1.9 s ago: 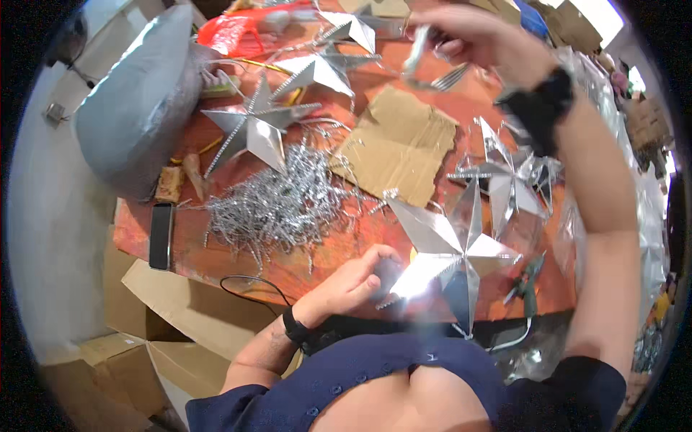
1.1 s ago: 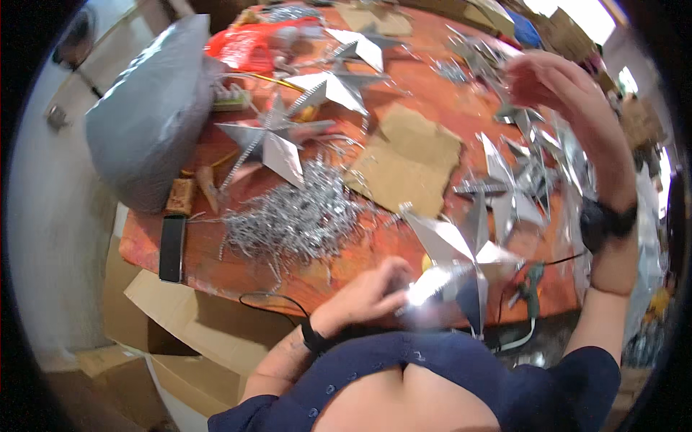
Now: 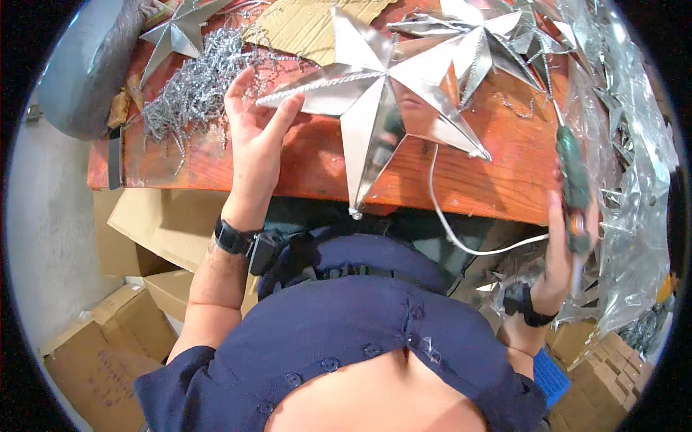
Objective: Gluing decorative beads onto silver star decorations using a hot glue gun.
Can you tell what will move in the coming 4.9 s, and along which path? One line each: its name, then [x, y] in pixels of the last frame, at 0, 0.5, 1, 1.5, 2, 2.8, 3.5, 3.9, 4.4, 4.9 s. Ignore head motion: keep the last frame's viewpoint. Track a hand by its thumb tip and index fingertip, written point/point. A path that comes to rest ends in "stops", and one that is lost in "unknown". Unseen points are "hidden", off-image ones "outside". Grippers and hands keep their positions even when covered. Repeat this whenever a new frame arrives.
large silver star: [387, 73] [402, 81] [406, 78] [406, 76] [406, 74] [405, 72] [402, 73] [400, 75] [390, 73] [401, 74]
green hot glue gun: [573, 178] [447, 187] [435, 183] [434, 187] [427, 180] [427, 176] [452, 137] [452, 127] [456, 132] [449, 146]
left hand: [296, 101]/[257, 74] [300, 89]/[263, 60] [305, 85]/[260, 56] [305, 86]/[266, 55] [304, 84]/[269, 53] [307, 82]/[273, 51] [306, 82]/[272, 50] [306, 84]/[273, 52] [311, 64]/[282, 22] [305, 84]/[272, 51]
right hand: [553, 198]/[565, 176] [421, 244]/[443, 187] [431, 209]/[446, 182] [435, 211]/[448, 184] [429, 206]/[443, 180] [422, 231]/[454, 185] [444, 208]/[482, 148] [451, 180]/[489, 134] [456, 185]/[480, 150] [459, 173]/[484, 151]

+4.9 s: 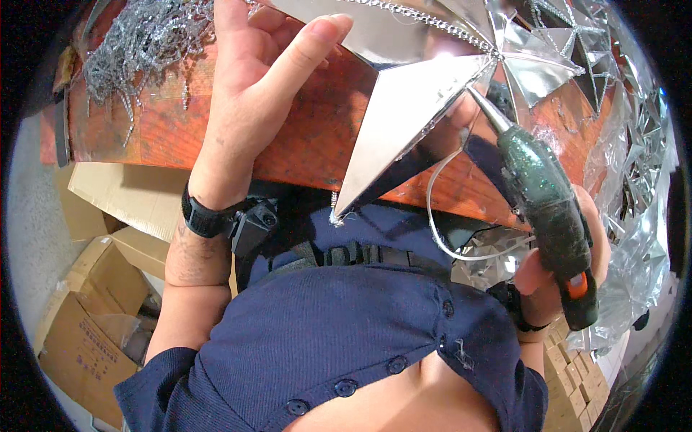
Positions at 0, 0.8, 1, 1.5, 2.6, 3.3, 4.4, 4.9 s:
large silver star: [498, 55] [496, 51] [496, 51] [496, 51] [504, 58] [515, 62] [509, 64] [506, 63]
green hot glue gun: [544, 203] [613, 198] [571, 173] [553, 173] stops
silver bead strand: [334, 205] [334, 205] [334, 205] [367, 265] [445, 143] [457, 159] [464, 144] [462, 143]
left hand: [336, 19]/outside [190, 58]/[209, 4] [291, 222]/[321, 99] [343, 346]/[354, 322] [378, 215]/[398, 194] [371, 201]/[391, 181] [429, 169]/[457, 62] [423, 165]/[457, 61]
right hand: [536, 232]/[548, 185] [592, 249]/[589, 195] [553, 182]/[573, 174] [420, 258]/[412, 241] [481, 126]/[496, 118] [502, 133]/[523, 128] [483, 137]/[516, 131] [476, 121]/[505, 108]

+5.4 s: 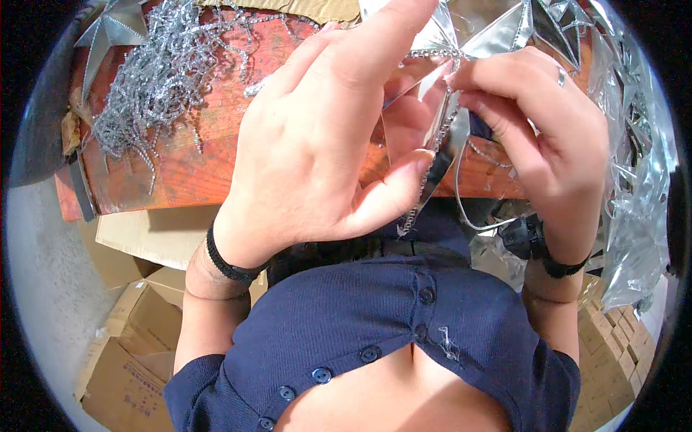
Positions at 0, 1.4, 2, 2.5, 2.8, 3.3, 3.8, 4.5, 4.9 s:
silver bead strand: [446, 121] [444, 131] [438, 143] [438, 150] stops
left hand: [410, 150]/[415, 49] [382, 139]/[423, 56] [363, 142]/[436, 107] [470, 163]/[496, 7] [424, 40]/outside unknown
right hand: [474, 93]/[464, 79] [463, 58]/[478, 53] [455, 41]/[474, 45] [620, 105]/[588, 102] [615, 157]/[593, 147] [615, 242]/[600, 232] [598, 269]/[583, 264] unknown

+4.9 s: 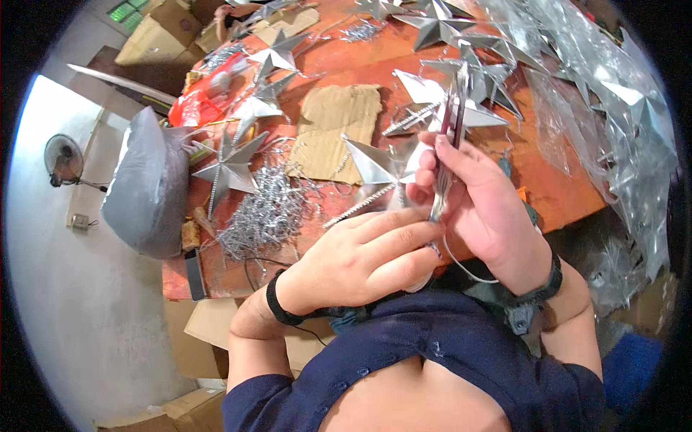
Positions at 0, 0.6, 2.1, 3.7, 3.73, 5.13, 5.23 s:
scissors with white wrapped handles: [446, 162] [517, 163] [460, 177] [476, 179] [478, 176] [255, 131] [243, 130]
left hand: [413, 265]/[430, 247] [323, 241]/[292, 222] [323, 239]/[302, 222] [322, 239]/[314, 226] [321, 239]/[313, 226] [202, 70]/[213, 75] [182, 41]/[192, 44]
right hand: [454, 134]/[419, 134] [510, 135]/[490, 124] [446, 173]/[447, 169] [436, 165]/[450, 174] [438, 158]/[449, 168] [425, 151]/[401, 185] [320, 161]/[301, 191]

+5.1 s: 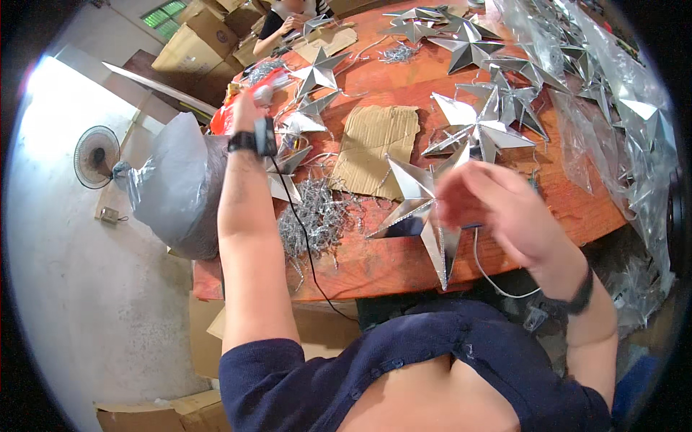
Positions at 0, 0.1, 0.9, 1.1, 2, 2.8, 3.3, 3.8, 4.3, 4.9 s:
large silver star: [435, 199] [435, 199] [435, 199] [435, 199] [435, 199] [438, 198] [415, 199] [403, 197] stops
green hot glue gun: hidden [532, 208] [532, 208] [532, 208] [532, 208] [528, 205] [550, 184] [482, 225] [482, 233] [475, 238]
left hand: [249, 82]/[258, 88] [231, 52]/[240, 56] [213, 18]/[209, 18] [214, 18]/[209, 19] [293, 91]/[285, 99] [429, 258]/[454, 261] [324, 243]/[371, 241] [334, 250]/[359, 232] [361, 241]/[373, 237] [358, 240]/[378, 239]
right hand: [464, 168]/[442, 198] [373, 175]/[353, 200] [278, 187]/[249, 203] [291, 208]/[269, 222] [390, 179]/[352, 192] [533, 234]/[540, 205] [547, 205]/[541, 190] [490, 263]/[491, 221] [492, 266]/[490, 228] [489, 272]/[486, 233]

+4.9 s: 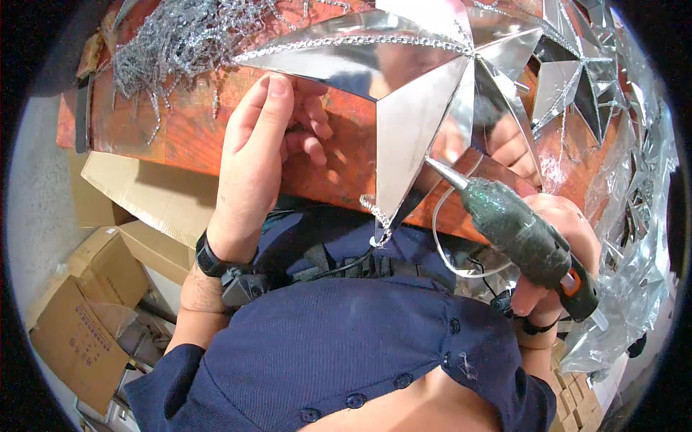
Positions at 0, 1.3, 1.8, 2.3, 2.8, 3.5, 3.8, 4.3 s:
green hot glue gun: [519, 235] [560, 188] [564, 155] [562, 165] [586, 162] [549, 240] [549, 240] hidden
silver bead strand: [374, 211] [374, 211] [374, 211] [374, 211] [374, 211] [385, 232] [391, 237] [478, 217]
right hand: [508, 330]/[527, 228] [560, 237]/[559, 198] [568, 195]/[569, 169] [570, 207]/[572, 183] [589, 218]/[587, 180] [522, 240]/[534, 202] [413, 270]/[406, 239] [494, 238]/[508, 205]

